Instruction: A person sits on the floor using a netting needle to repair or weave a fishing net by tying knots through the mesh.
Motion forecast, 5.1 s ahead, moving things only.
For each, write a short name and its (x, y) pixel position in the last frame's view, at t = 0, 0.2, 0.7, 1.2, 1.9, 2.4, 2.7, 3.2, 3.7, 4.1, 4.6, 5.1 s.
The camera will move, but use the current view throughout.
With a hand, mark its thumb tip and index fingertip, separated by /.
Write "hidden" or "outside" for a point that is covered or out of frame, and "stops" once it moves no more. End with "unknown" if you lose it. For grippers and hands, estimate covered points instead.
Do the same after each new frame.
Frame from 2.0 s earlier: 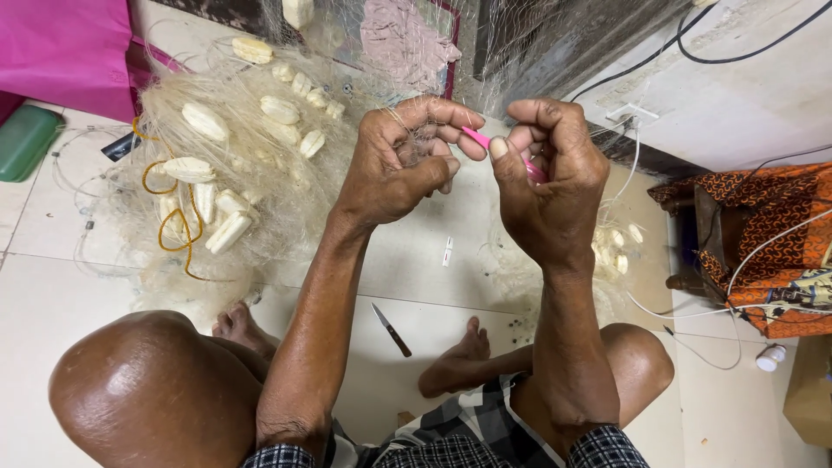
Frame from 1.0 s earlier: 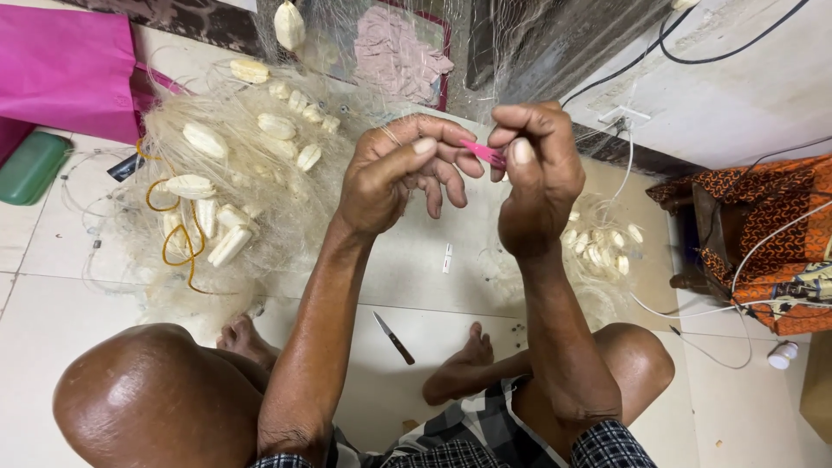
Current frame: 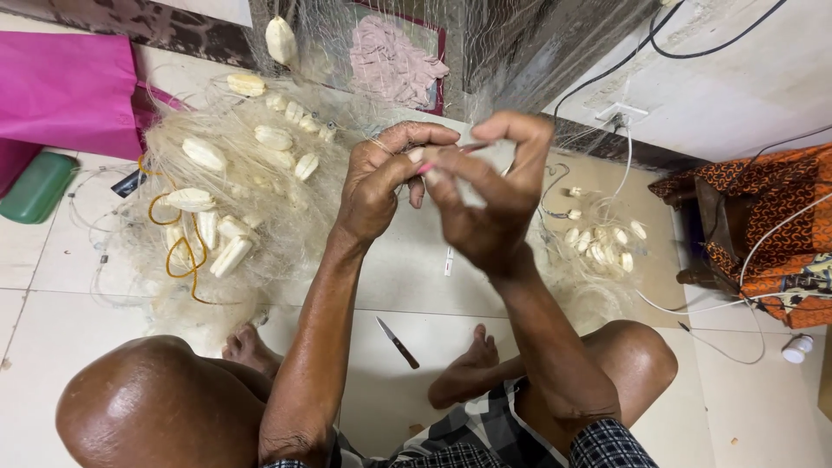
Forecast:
pink netting needle: (445, 160) (402, 263) (522, 270) (504, 336) (417, 326) (385, 320) (370, 319) (373, 313) (372, 304) (359, 295) (354, 298) (473, 283)
translucent fishing net: (380, 114) (373, 110) (343, 112) (329, 104) (339, 102) (352, 111) (352, 110) (349, 117) (350, 121) (354, 122) (354, 121) (344, 120)
left hand: (417, 161)/(447, 138) (410, 155)/(439, 133) (385, 137)/(413, 120) (381, 147)/(401, 115) (414, 158)/(407, 111) (427, 164)/(423, 135) (422, 163)/(411, 143) (421, 165)/(416, 149) (423, 160)/(424, 150) (426, 162)/(426, 149) (428, 163)/(427, 144) (400, 142)/(416, 138)
right hand: (434, 167)/(432, 163) (395, 280)/(402, 283) (479, 264)/(490, 223) (450, 317)/(433, 300) (351, 296)/(331, 273) (324, 290)/(301, 269) (313, 291)/(291, 267) (314, 286)/(295, 263) (314, 275)/(292, 247) (311, 270)/(283, 231) (295, 271)/(273, 230) (422, 269)/(398, 253)

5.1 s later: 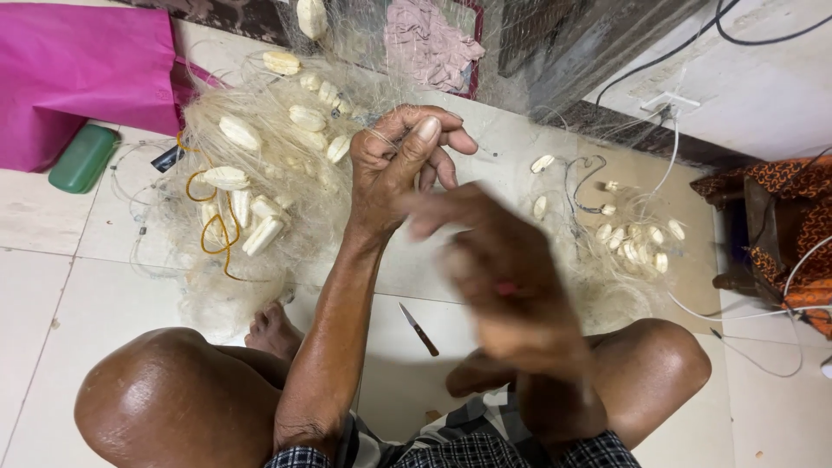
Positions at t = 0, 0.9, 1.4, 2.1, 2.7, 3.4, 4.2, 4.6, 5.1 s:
pink netting needle: (507, 287) (557, 153) (568, 129) (508, 147) (451, 187) (584, 166) (624, 144) (626, 119) (584, 189)
translucent fishing net: (377, 103) (376, 102) (390, 103) (398, 102) (400, 101) (380, 100) (398, 106) (387, 102) (386, 103)
left hand: (434, 128)/(452, 124) (436, 128)/(463, 130) (449, 132)/(477, 135) (455, 136)/(481, 143) (458, 142)/(477, 144) (441, 125)/(465, 125) (458, 139)/(480, 145) (451, 142)/(473, 145) (453, 146)/(472, 148)
right hand: (452, 269)/(428, 250) (536, 143)/(528, 126) (512, 133)/(531, 142) (478, 158)/(491, 128) (404, 220)/(406, 231) (593, 179)/(606, 163) (623, 153)/(637, 140) (619, 123)/(589, 121) (553, 181)/(540, 175)

